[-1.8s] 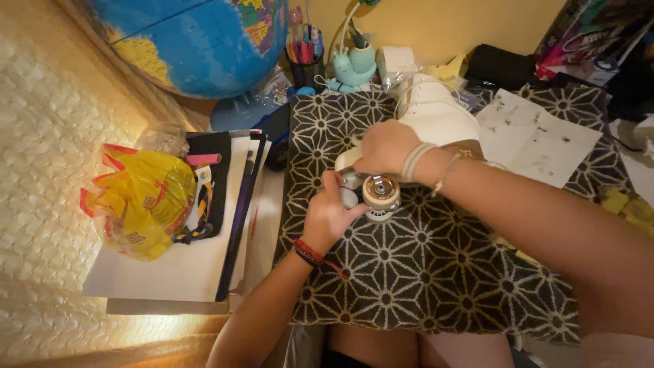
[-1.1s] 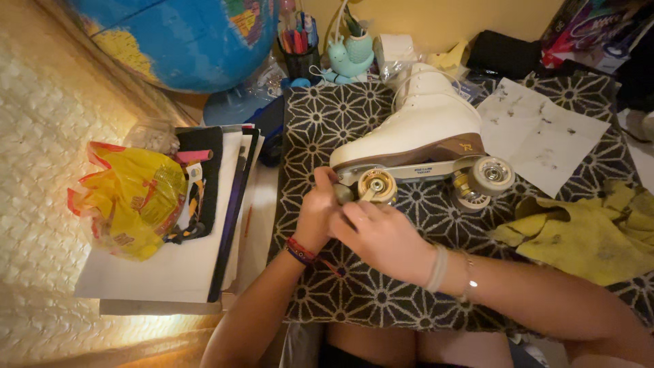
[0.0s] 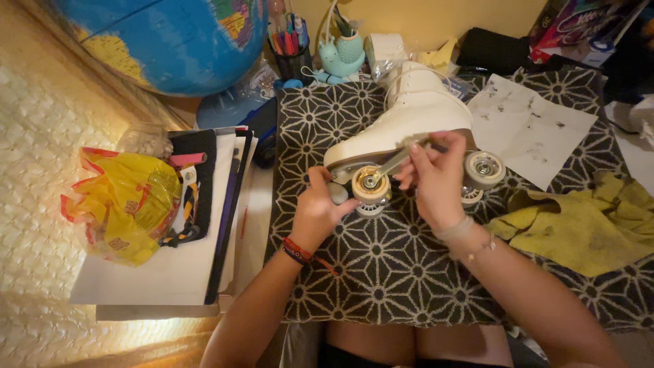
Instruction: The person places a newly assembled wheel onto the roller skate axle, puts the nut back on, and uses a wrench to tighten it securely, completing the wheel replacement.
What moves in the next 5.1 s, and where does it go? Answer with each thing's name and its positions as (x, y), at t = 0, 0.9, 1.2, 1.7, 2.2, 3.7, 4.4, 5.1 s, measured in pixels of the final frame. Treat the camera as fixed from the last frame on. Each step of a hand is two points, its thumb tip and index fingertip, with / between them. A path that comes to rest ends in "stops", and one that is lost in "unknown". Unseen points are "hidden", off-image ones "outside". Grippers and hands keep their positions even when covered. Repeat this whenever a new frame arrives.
flat metal wrench: (396, 159) (364, 204) (394, 210) (405, 168) (334, 162) (355, 148) (401, 197) (377, 153)
right hand: (417, 145)/(434, 135) (366, 226)/(355, 223) (396, 206)/(398, 200) (410, 168)/(400, 152) (332, 187)/(325, 141) (334, 159)/(351, 124) (399, 202)/(405, 189) (375, 136)/(388, 118)

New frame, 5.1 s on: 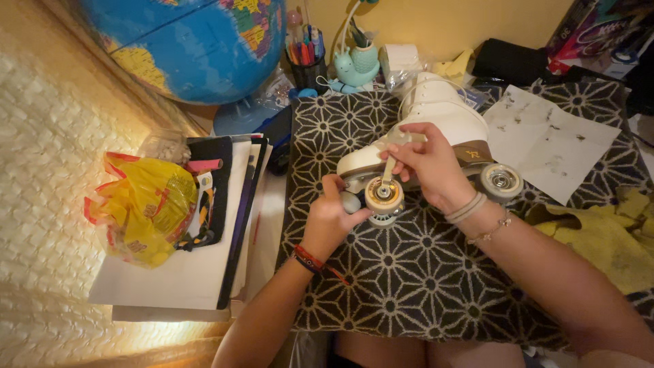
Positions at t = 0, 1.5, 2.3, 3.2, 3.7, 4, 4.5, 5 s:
flat metal wrench: (391, 162) (385, 210) (417, 208) (398, 163) (370, 161) (358, 169) (368, 203) (403, 178)
right hand: (390, 145)/(403, 128) (372, 242)/(363, 230) (408, 207)/(419, 195) (404, 158)/(408, 158) (369, 189)/(382, 139) (371, 186)/(368, 140) (378, 196)/(356, 177) (410, 183)/(399, 159)

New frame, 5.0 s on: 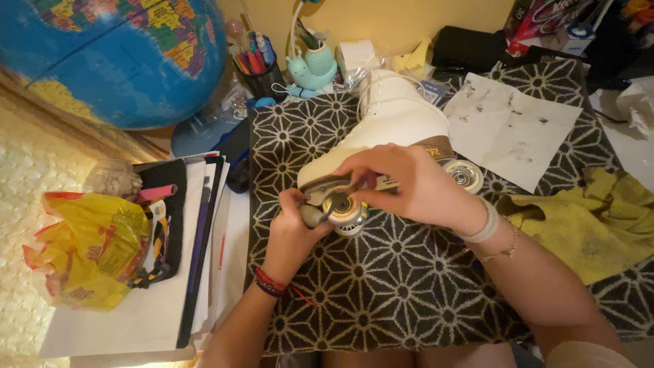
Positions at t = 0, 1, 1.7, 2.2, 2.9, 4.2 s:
flat metal wrench: (345, 192) (419, 256) (413, 252) (453, 229) (418, 249) (426, 254)
skate wheel with orange hub: (344, 208) (344, 208) (344, 208) (344, 208) (344, 204) (389, 214)
small metal axle nut: hidden (409, 223) (398, 234) hidden hidden hidden
left hand: (334, 222)/(300, 202) (339, 222)/(304, 199) (340, 227)/(303, 195) (338, 223)/(302, 195) (359, 228)/(330, 193) (406, 234)/(379, 193)
right hand: (353, 197)/(338, 172) (425, 269)/(427, 265) (421, 270)/(429, 271) (458, 231)/(453, 226) (431, 262)/(419, 258) (548, 168)/(557, 174)

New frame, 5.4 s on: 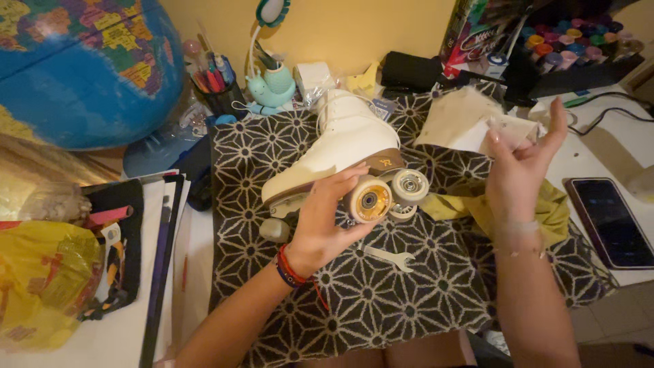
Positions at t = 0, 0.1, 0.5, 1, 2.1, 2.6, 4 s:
skate wheel with orange hub: (369, 200) (373, 200) (374, 195) (369, 199) (372, 193) (387, 208) (381, 231)
stained white paper towel: (472, 123) (471, 118) (424, 162) (420, 168) (400, 170) (432, 168) (456, 213)
left hand: (383, 218)/(359, 181) (387, 222)/(362, 180) (384, 219)/(379, 170) (376, 214)/(374, 182) (387, 206)/(363, 174) (401, 229)/(376, 188) (396, 259)/(400, 202)
right hand: (491, 132)/(559, 111) (485, 149)/(568, 118) (422, 230)/(459, 203) (408, 229)/(425, 196) (441, 197)/(464, 171) (442, 215)/(439, 205) (419, 257)/(408, 241)

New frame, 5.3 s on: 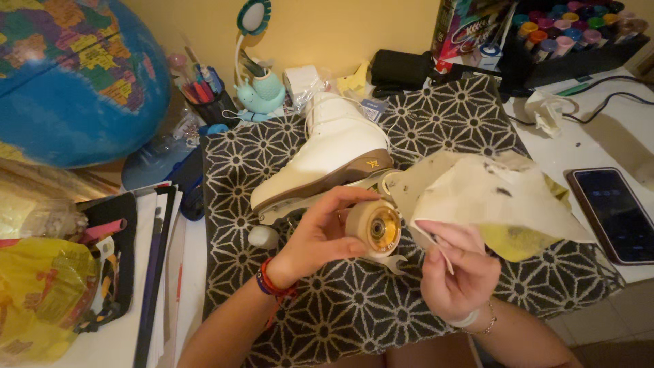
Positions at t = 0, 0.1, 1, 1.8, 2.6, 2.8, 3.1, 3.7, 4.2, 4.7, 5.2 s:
skate wheel with orange hub: (374, 227) (376, 228) (370, 224) (370, 217) (370, 220) (363, 216) (370, 212) (375, 210) (375, 254) (363, 255) (368, 266)
stained white paper towel: (485, 197) (487, 200) (460, 225) (499, 161) (433, 171) (419, 179) (419, 188) (419, 193) (488, 197) (491, 231) (510, 241)
left hand: (364, 249)/(374, 198) (363, 247)/(377, 198) (378, 241)/(377, 195) (347, 220)/(375, 184) (364, 220)/(379, 196) (350, 197)/(367, 179) (352, 202)/(372, 179) (374, 230)/(373, 186) (386, 286)/(384, 217) (372, 279)/(363, 228) (454, 252)/(447, 212)
right hand: (432, 250)/(423, 248) (429, 245)/(432, 240) (393, 257)/(392, 231) (455, 228)/(490, 226) (419, 244)/(444, 256) (430, 215)/(459, 220) (468, 204)/(491, 211) (457, 217)/(484, 227) (562, 177)/(581, 182) (591, 243)/(606, 242) (551, 273)/(602, 237)

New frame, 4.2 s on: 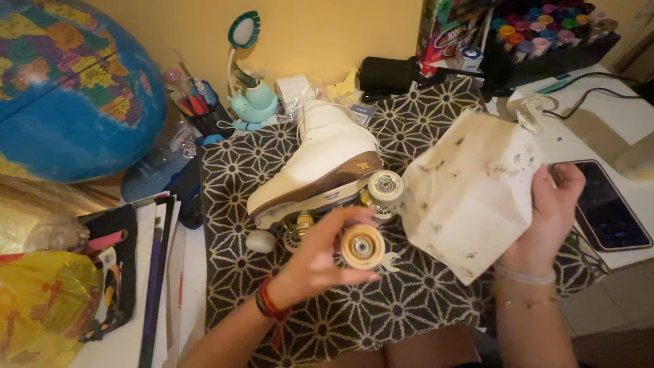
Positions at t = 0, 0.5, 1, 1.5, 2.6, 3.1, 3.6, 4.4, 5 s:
skate wheel with orange hub: (362, 246) (356, 252) (359, 260) (359, 260) (359, 260) (359, 260) (358, 262) (345, 231) (338, 247)
stained white paper towel: (472, 192) (479, 225) (496, 233) (515, 254) (468, 254) (467, 215) (481, 189) (412, 213) (356, 221)
left hand: (376, 279)/(371, 213) (367, 277)/(356, 228) (440, 244)/(433, 207) (462, 241)/(472, 230) (465, 234)/(464, 224) (413, 197)/(414, 194) (385, 280)/(375, 223) (323, 232)/(343, 210) (337, 266)/(335, 227)
right hand: (538, 170)/(556, 173) (571, 231)/(586, 230) (535, 261)/(581, 224) (554, 264)/(567, 226) (505, 237)/(501, 227) (509, 190)/(519, 153) (515, 195)/(509, 173) (408, 250)/(411, 237) (385, 278)/(357, 247)

